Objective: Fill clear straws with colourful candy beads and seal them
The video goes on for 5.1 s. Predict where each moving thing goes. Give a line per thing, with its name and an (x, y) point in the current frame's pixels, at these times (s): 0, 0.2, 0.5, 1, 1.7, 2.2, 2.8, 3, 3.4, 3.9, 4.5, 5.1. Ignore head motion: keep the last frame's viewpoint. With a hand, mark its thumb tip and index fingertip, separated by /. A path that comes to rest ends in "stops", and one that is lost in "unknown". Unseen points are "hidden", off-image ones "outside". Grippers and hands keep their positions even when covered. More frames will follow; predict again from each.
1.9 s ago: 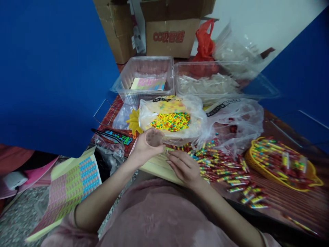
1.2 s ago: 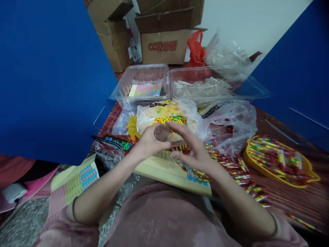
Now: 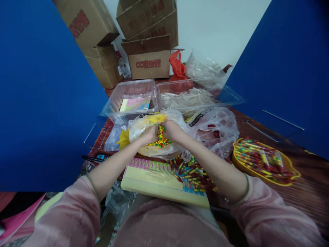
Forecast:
bundle of clear straws: (157, 131) (158, 130) (157, 131) (157, 129) (156, 135) (154, 133) (154, 136) (154, 137) (155, 138) (155, 139) (154, 139) (150, 135)
right hand: (167, 132)/(161, 129) (165, 130)/(157, 127) (170, 133)/(166, 132) (161, 127)/(154, 124) (157, 132)/(152, 130) (160, 128)/(156, 127) (160, 131)/(156, 133) (161, 132)/(155, 134) (161, 132)/(157, 134) (162, 134)/(160, 136) (162, 137)/(159, 138) (160, 135)/(155, 137)

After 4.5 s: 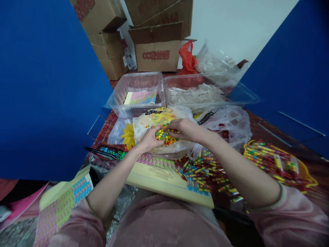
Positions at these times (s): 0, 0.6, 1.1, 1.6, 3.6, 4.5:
left hand: (163, 140)/(166, 132) (166, 138)/(163, 127) (167, 140)/(164, 130) (168, 139)/(163, 128) (170, 139)/(169, 133) (166, 136)/(167, 132)
right hand: (169, 133)/(166, 134) (168, 131)/(162, 132) (167, 134)/(166, 138) (168, 128)/(165, 129) (210, 125)/(209, 125) (174, 129)/(174, 129)

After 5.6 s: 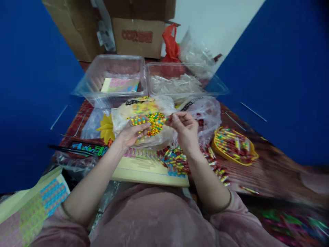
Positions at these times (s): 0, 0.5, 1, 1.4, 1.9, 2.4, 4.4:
left hand: (152, 126)/(148, 122) (152, 123)/(147, 122) (153, 125)/(150, 129) (154, 127)/(150, 126) (155, 128)/(150, 130) (155, 129)/(150, 130) (154, 128)/(149, 122)
right hand: (174, 117)/(175, 118) (201, 136)/(202, 139) unknown

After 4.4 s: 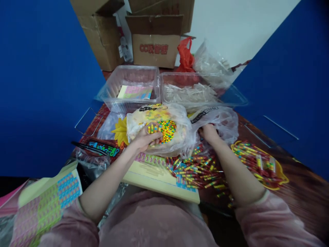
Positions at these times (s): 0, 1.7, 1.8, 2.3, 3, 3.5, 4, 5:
candy-filled straw with red cap: hidden (162, 127) (162, 127) (165, 124) (163, 128) (164, 127) (162, 130) (168, 122)
left hand: (164, 134)/(160, 128) (163, 130)/(158, 131) (163, 130)/(158, 132) (161, 129)/(160, 131) (162, 131)/(158, 129) (158, 128)/(155, 127) (162, 130)/(154, 125) (161, 129)/(156, 126)
right hand: (199, 129)/(196, 127) (164, 128)/(162, 126) (164, 128)/(162, 127) (168, 126)/(168, 125) (164, 129)/(164, 128) (169, 124)/(169, 125) (164, 131)/(162, 131) (172, 124)/(171, 121)

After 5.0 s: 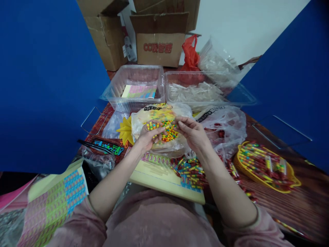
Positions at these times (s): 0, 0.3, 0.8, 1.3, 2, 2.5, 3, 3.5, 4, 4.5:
bundle of clear straws: (154, 126) (155, 127) (155, 127) (154, 127) (154, 127) (155, 124) (159, 126) (159, 128) (162, 129) (162, 131)
candy-filled straw with red cap: (174, 121) (173, 119) (171, 122) (170, 123) (169, 126) (222, 152) hidden hidden hidden hidden
left hand: (167, 128)/(161, 125) (168, 129)/(161, 125) (168, 130)/(161, 126) (167, 129)/(160, 125) (168, 130)/(161, 125) (169, 125)/(164, 123) (171, 128)/(164, 128) (174, 134)/(165, 128) (175, 137)/(168, 131) (175, 138)/(168, 132)
right hand: (178, 123)/(177, 120) (177, 120)/(177, 115) (175, 123)/(179, 119) (173, 124)/(177, 121) (170, 125)/(174, 123) (223, 153)/(223, 151) (210, 129)/(207, 129) (208, 132)/(205, 129) (172, 129)/(171, 129) (174, 131)/(169, 132)

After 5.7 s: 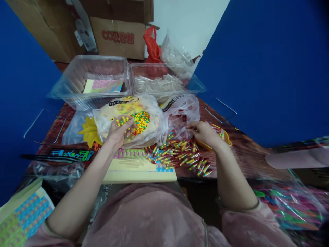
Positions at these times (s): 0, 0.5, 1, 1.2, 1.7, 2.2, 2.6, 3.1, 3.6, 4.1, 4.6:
right hand: (189, 129)/(185, 129) (182, 119)/(180, 119) (171, 117)/(169, 116) (152, 118)/(151, 116) (139, 121)/(137, 121) (137, 124)/(138, 120) (136, 124)/(135, 124) (136, 125)/(137, 127) (138, 117)/(139, 120) (136, 120)/(140, 116) (133, 123)/(140, 119)

